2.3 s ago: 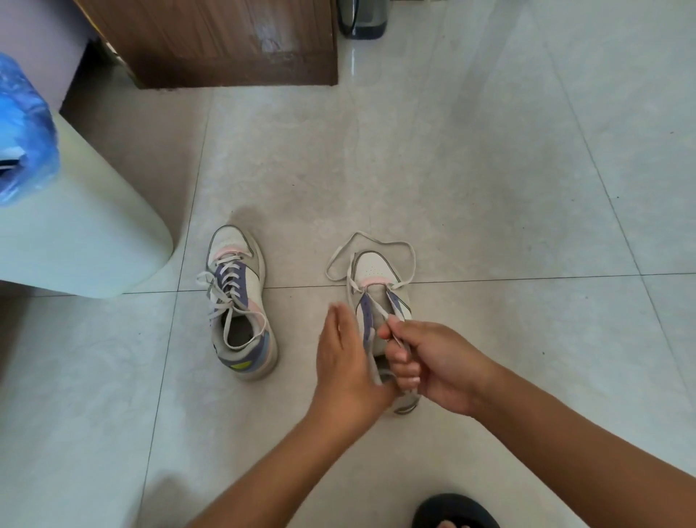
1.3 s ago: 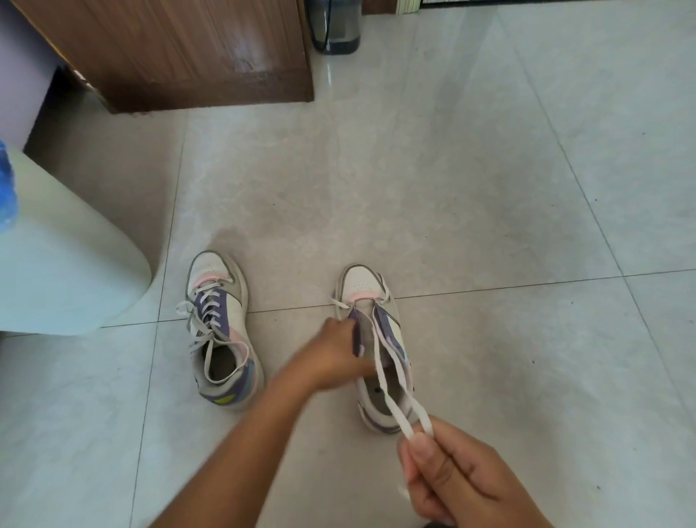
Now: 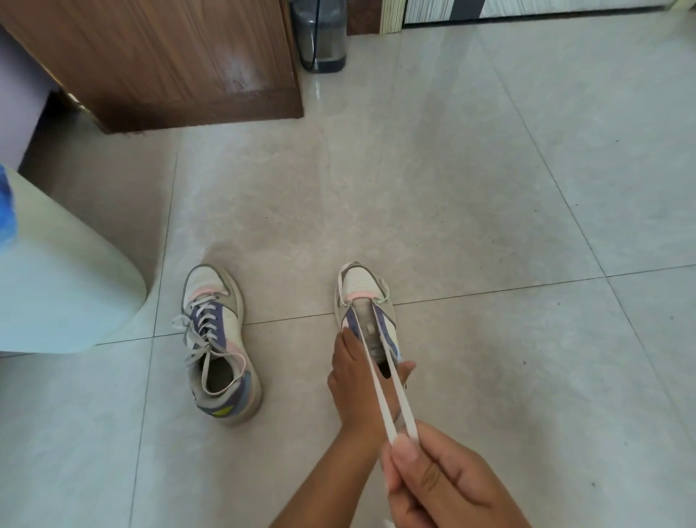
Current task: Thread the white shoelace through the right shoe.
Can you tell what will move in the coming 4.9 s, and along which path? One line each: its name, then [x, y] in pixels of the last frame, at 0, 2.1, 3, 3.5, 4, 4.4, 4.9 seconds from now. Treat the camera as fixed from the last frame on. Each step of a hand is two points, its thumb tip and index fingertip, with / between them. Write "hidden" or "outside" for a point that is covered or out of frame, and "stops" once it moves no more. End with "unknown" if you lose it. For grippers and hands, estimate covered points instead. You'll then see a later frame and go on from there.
white and purple sneaker: [370, 324] hidden [395, 341] [396, 360] [396, 360] [384, 353] [391, 356]
white shoelace: [377, 381] hidden [398, 374] [401, 388] [404, 404] [393, 355] [390, 366]

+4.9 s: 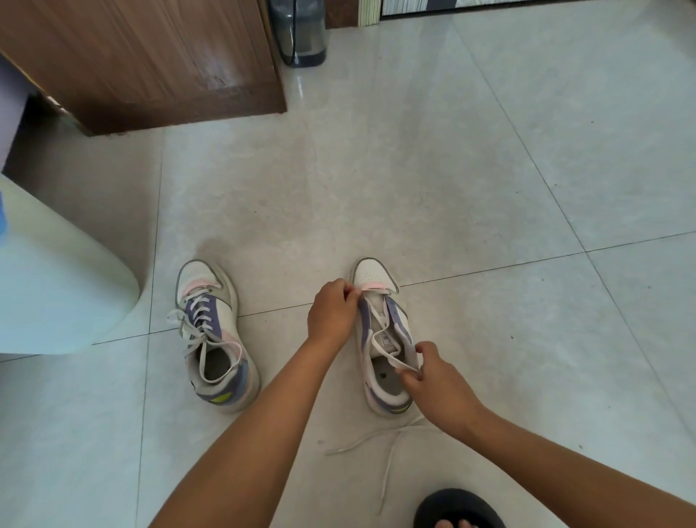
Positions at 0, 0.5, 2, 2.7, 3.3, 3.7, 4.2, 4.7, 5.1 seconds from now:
white and purple sneaker: [382, 335] [382, 342] [375, 350] [377, 354] [377, 354] [377, 354] [377, 354] [398, 364] [385, 371]
white shoelace: [383, 346] [381, 348] [404, 358] [386, 344] [373, 315] [373, 318] [381, 318] [372, 322] [312, 321]
left hand: [354, 287]/[354, 297] [343, 306]/[343, 312] [364, 341]/[347, 328] [391, 353]/[391, 380] [265, 338]/[253, 356] [278, 407]/[270, 411] [383, 316]/[363, 336] [359, 317]/[362, 338] [333, 284]/[337, 306]
right hand: [402, 363]/[411, 349] [417, 366]/[416, 353] [429, 404]/[420, 388] [386, 341]/[367, 362] [496, 307]/[501, 332] [480, 332]/[489, 337] [388, 322]/[399, 302] [410, 334]/[400, 318] [351, 299]/[345, 288]

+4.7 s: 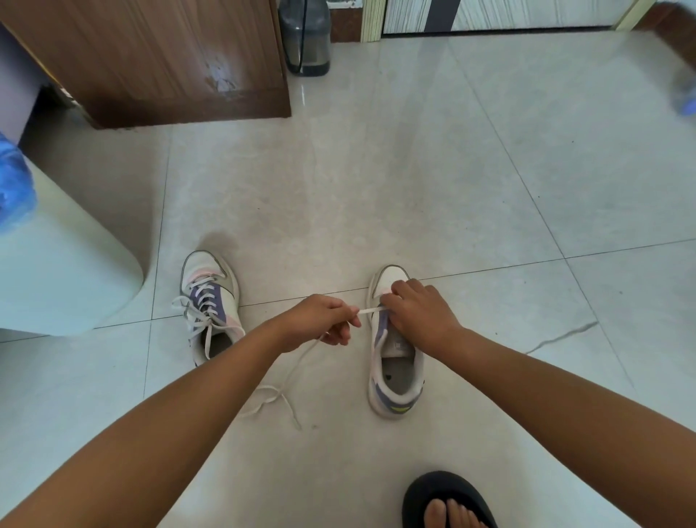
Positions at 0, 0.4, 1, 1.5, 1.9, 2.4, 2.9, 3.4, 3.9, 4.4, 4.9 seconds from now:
white and purple sneaker: [394, 346] [383, 347] [383, 347] [383, 347] [389, 340] [389, 337] [390, 338] [393, 338] [388, 327] [381, 325] [377, 323]
white shoelace: [369, 311] [314, 306] [346, 284] [359, 312] [363, 313] [369, 302] [374, 295] [382, 298] [369, 298] [387, 321] [375, 296]
left hand: [357, 307]/[359, 325] [336, 272]/[339, 292] [283, 321]/[291, 340] [301, 316]/[310, 334] [348, 311]/[346, 306] [366, 307]/[361, 300] [373, 300]/[370, 299] [379, 306]/[375, 307] [395, 343]/[391, 309] [365, 345]/[356, 319] [365, 346]/[365, 323]
right hand: [402, 326]/[394, 311] [350, 288]/[345, 279] [442, 237]/[438, 234] [341, 283]/[333, 261] [396, 317]/[391, 319] [387, 306]/[385, 304] [385, 306]/[384, 304] [400, 302]/[395, 299] [389, 311]/[393, 301] [519, 404]/[492, 398] [394, 319]/[400, 311]

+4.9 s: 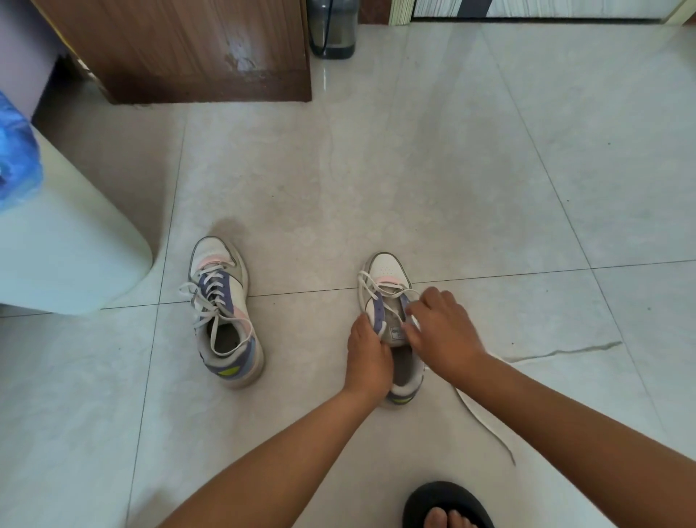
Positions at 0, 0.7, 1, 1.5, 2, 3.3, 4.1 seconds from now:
white and purple sneaker: [390, 326] [393, 328] [390, 329] [386, 332] [381, 332] [343, 322] [347, 346]
white shoelace: [389, 296] [396, 328] [393, 335] [393, 301] [387, 297] [374, 286] [367, 314]
left hand: [375, 347]/[376, 323] [374, 344]/[370, 325] [372, 346]/[370, 327] [370, 347]/[364, 326] [365, 346]/[357, 325] [324, 337]/[323, 322] [338, 370]/[334, 350]
right hand: [407, 322]/[414, 313] [448, 414]/[432, 397] [419, 405]/[423, 413] [415, 321]/[409, 306] [427, 295]/[422, 289] [636, 287]/[628, 280] [415, 313]/[420, 309]

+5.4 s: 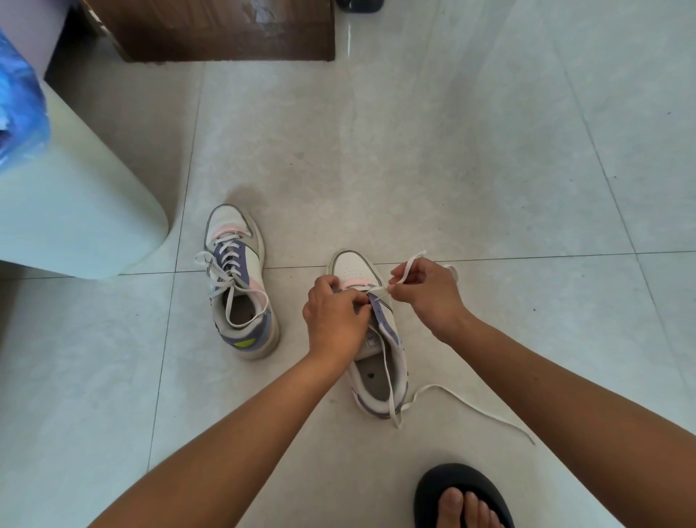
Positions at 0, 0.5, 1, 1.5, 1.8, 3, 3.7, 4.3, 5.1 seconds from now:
white and purple sneaker: [373, 335] [374, 334] [386, 321] [400, 311] [417, 301] [403, 308] [401, 312] [403, 324] [403, 324]
white shoelace: [380, 290] [382, 291] [385, 298] [390, 322] [414, 268] [418, 312] [398, 298] [403, 294] [403, 291]
left hand: [364, 297]/[364, 292] [366, 295]/[366, 293] [363, 319]/[360, 318] [285, 406]/[283, 396] [405, 289]/[405, 273] [413, 408]/[397, 413] [357, 331]/[347, 350] [319, 340]/[302, 348] [401, 294]/[384, 307]
right hand: [390, 290]/[393, 275] [377, 296]/[389, 280] [403, 320]/[418, 309] [413, 311]/[429, 303] [412, 311]/[429, 303] [419, 311]/[433, 301] [424, 334]/[430, 318] [469, 297]/[478, 298] [406, 289]/[426, 294]

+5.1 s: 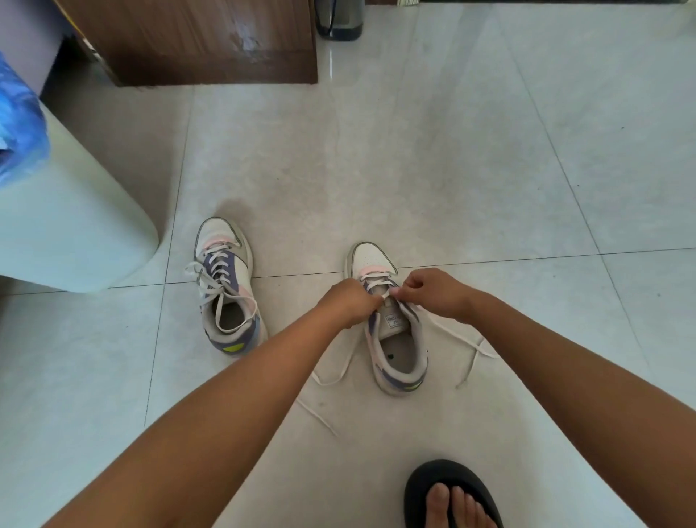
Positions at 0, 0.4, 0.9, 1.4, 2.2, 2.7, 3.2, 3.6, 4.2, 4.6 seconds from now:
white and purple sneaker: [389, 321] [389, 321] [389, 321] [389, 321] [389, 321] [389, 321] [375, 321] stops
white shoelace: [386, 293] [384, 297] [378, 294] [376, 292] [360, 268] [368, 269] [363, 284] [343, 285] stops
left hand: [384, 296]/[369, 309] [364, 304]/[363, 321] [350, 302]/[355, 306] [338, 308]/[342, 307] [177, 40]/[198, 75] outside/[140, 2] [341, 290]/[341, 285] [354, 297]/[354, 290] [351, 295]/[350, 289] [354, 297]/[356, 291]
right hand: [389, 291]/[408, 296] [400, 294]/[412, 305] [405, 288]/[406, 296] [415, 289]/[416, 295] [549, 214]/[551, 232] [578, 179]/[569, 192] [387, 292]/[384, 291] [370, 299]/[376, 296] stops

